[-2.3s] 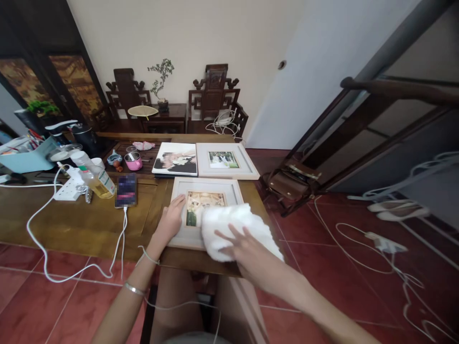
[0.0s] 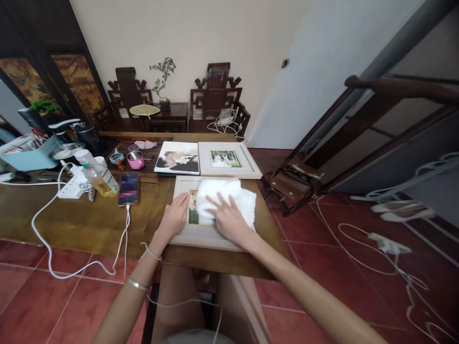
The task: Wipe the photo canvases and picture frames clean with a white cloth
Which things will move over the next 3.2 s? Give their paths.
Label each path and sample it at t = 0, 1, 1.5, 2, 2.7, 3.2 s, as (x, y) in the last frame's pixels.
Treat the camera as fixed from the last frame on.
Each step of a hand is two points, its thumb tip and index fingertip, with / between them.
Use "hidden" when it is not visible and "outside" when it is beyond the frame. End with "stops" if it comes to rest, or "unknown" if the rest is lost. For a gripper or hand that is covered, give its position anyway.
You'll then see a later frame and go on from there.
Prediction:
white cloth: (225, 201) (255, 233) (243, 231) (201, 176) (257, 211) (244, 184)
left hand: (188, 206)/(192, 196) (179, 212)/(191, 198) (185, 209)/(191, 197) (181, 211)/(191, 197) (179, 211)/(191, 196) (185, 208)/(192, 198)
right hand: (221, 220)/(204, 210) (253, 257)/(228, 246) (243, 262)/(216, 248) (203, 191)/(193, 185) (255, 233)/(238, 229) (241, 200)/(229, 193)

